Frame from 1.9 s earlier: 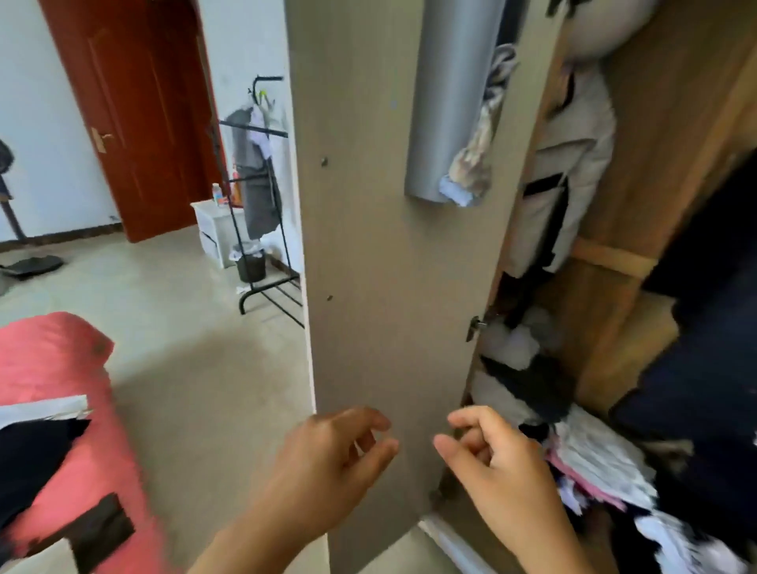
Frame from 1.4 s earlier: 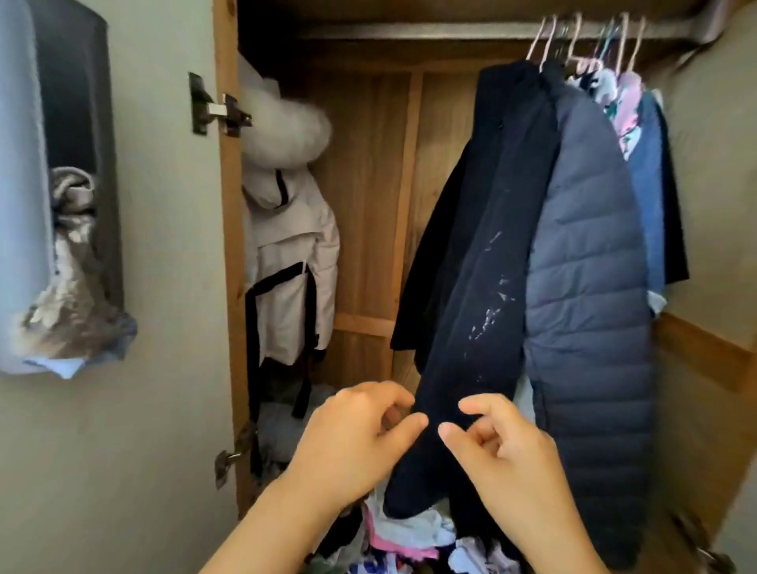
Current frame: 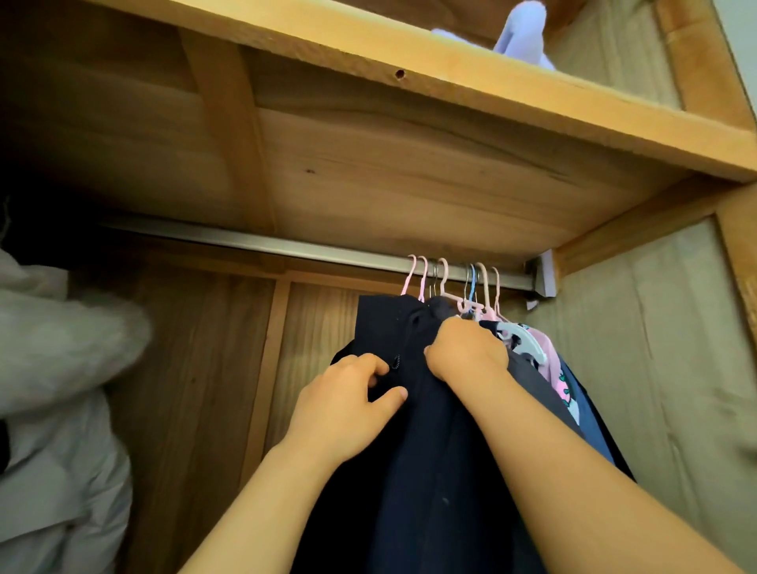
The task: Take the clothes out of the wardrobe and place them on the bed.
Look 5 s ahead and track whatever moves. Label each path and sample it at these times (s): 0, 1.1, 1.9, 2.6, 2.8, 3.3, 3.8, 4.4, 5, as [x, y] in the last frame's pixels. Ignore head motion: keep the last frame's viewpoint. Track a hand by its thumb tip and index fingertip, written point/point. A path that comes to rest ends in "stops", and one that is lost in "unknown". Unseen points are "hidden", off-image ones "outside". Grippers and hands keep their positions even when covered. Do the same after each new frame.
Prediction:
dark navy coat on pink hanger: [420, 467] [407, 538] hidden hidden hidden hidden hidden hidden hidden
left hand: [408, 382]/[394, 357] [360, 371]/[340, 344] outside unknown
right hand: [439, 347]/[446, 339] [476, 331]/[493, 351] outside unknown

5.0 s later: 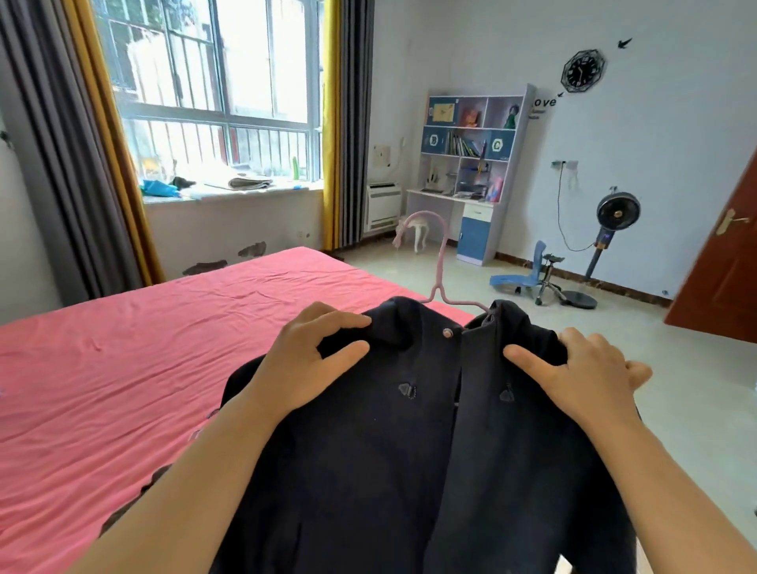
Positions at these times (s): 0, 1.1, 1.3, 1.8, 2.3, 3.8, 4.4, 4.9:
dark navy coat on pink hanger: [432, 462] [463, 333] [502, 323] [627, 315] [653, 315] [488, 331] [486, 348] [507, 321]
left hand: [365, 346]/[374, 322] [417, 276]/[419, 248] [478, 264]/[468, 235] [585, 266]/[596, 240] [610, 279]/[613, 256] [457, 318]/[452, 309] [462, 338]/[446, 330] [483, 316]/[472, 318]
right hand: [508, 348]/[552, 353] [493, 268]/[511, 257] [540, 260]/[559, 249] [659, 267]/[685, 261] [669, 266]/[684, 259] [481, 313]/[483, 309] [476, 326]/[473, 315] [491, 308]/[482, 304]

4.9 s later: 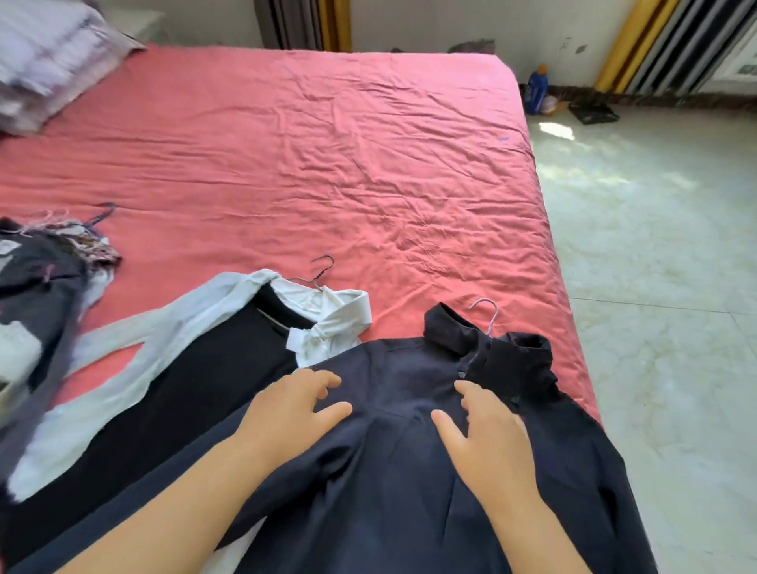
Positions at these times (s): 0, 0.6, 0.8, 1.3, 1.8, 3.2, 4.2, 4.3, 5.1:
left hand: [350, 400]/[344, 374] outside unknown
right hand: [433, 405]/[453, 372] outside unknown

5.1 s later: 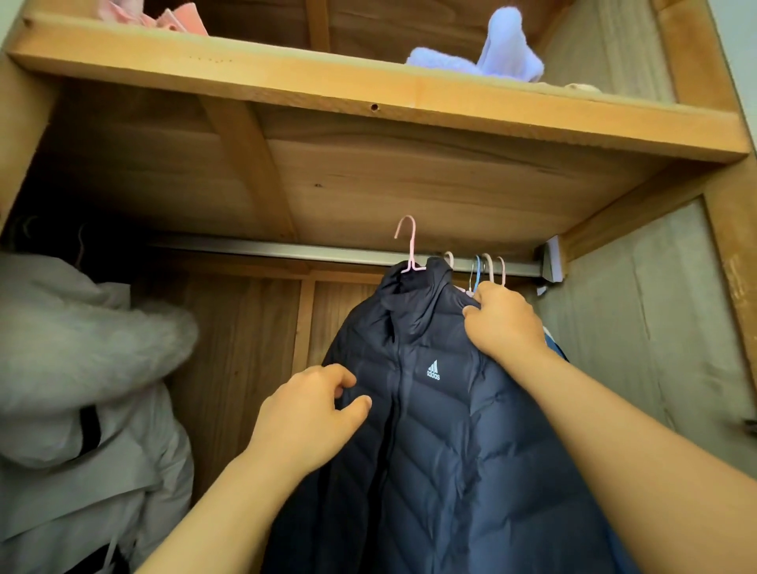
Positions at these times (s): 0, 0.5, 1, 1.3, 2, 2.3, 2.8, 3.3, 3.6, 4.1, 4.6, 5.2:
dark gray Adidas puffer jacket on pink hanger: [432, 450] [421, 498] outside outside hidden hidden hidden hidden hidden hidden hidden hidden
left hand: [372, 387]/[361, 365] [335, 363]/[319, 331] [273, 452]/[250, 458] outside unknown
right hand: [475, 306]/[481, 313] [512, 377]/[518, 383] [527, 494]/[533, 500] outside unknown

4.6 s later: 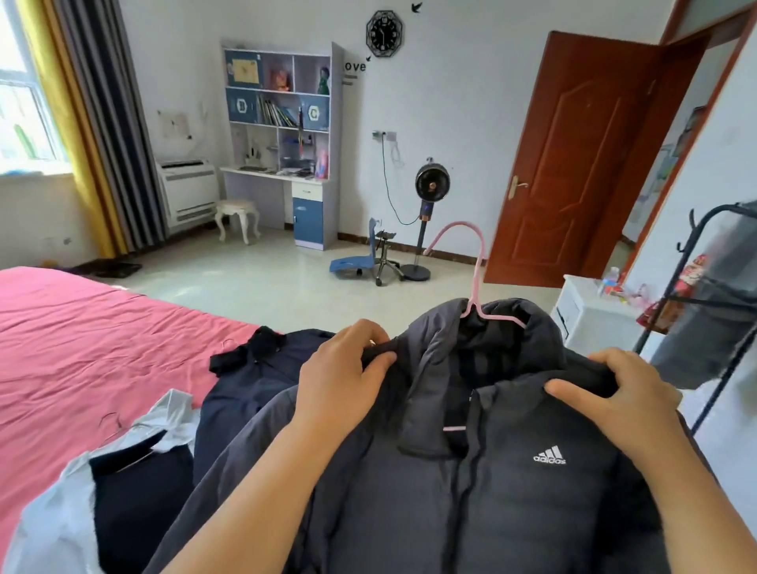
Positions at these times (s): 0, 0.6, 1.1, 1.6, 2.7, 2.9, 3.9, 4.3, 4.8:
dark gray Adidas puffer jacket on pink hanger: [467, 485] [403, 338] [323, 329] [288, 364] [305, 365] [305, 365] hidden hidden hidden
left hand: [390, 349]/[387, 342] [338, 272]/[336, 268] [270, 274]/[268, 271] [238, 322]/[237, 320] [270, 360]/[264, 360] [293, 424]/[283, 427] unknown
right hand: [536, 377]/[571, 372] [420, 253]/[431, 247] [327, 251]/[334, 254] [283, 301]/[290, 300] [292, 343]/[290, 336] [307, 385]/[306, 379] outside unknown

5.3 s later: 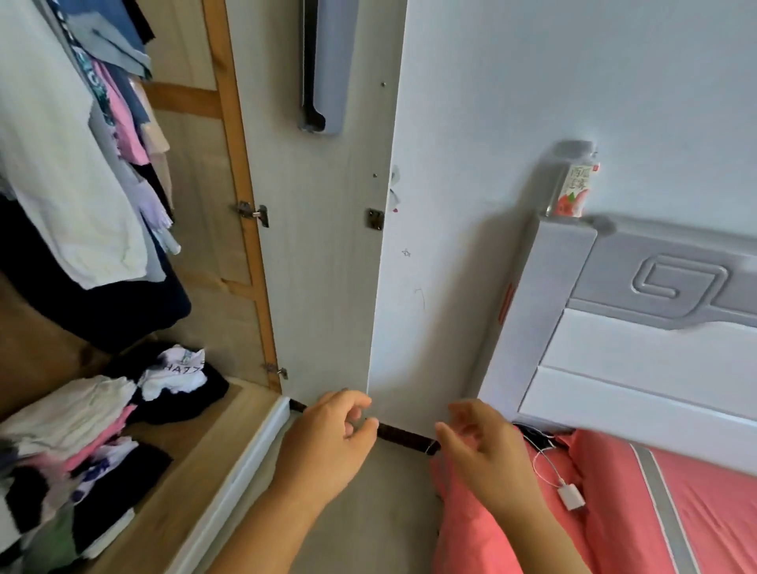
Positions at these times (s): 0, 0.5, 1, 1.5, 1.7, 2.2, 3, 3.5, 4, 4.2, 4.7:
light gray zip jacket on blue hanger: [59, 148] [59, 148] [59, 148] [59, 148] outside outside outside outside outside outside outside
left hand: [372, 413]/[374, 397] [187, 265]/[182, 252] [43, 87]/[33, 75] outside outside outside outside outside outside outside outside
right hand: [434, 429]/[440, 417] [295, 257]/[299, 248] [107, 87]/[110, 84] outside outside outside outside outside outside outside outside

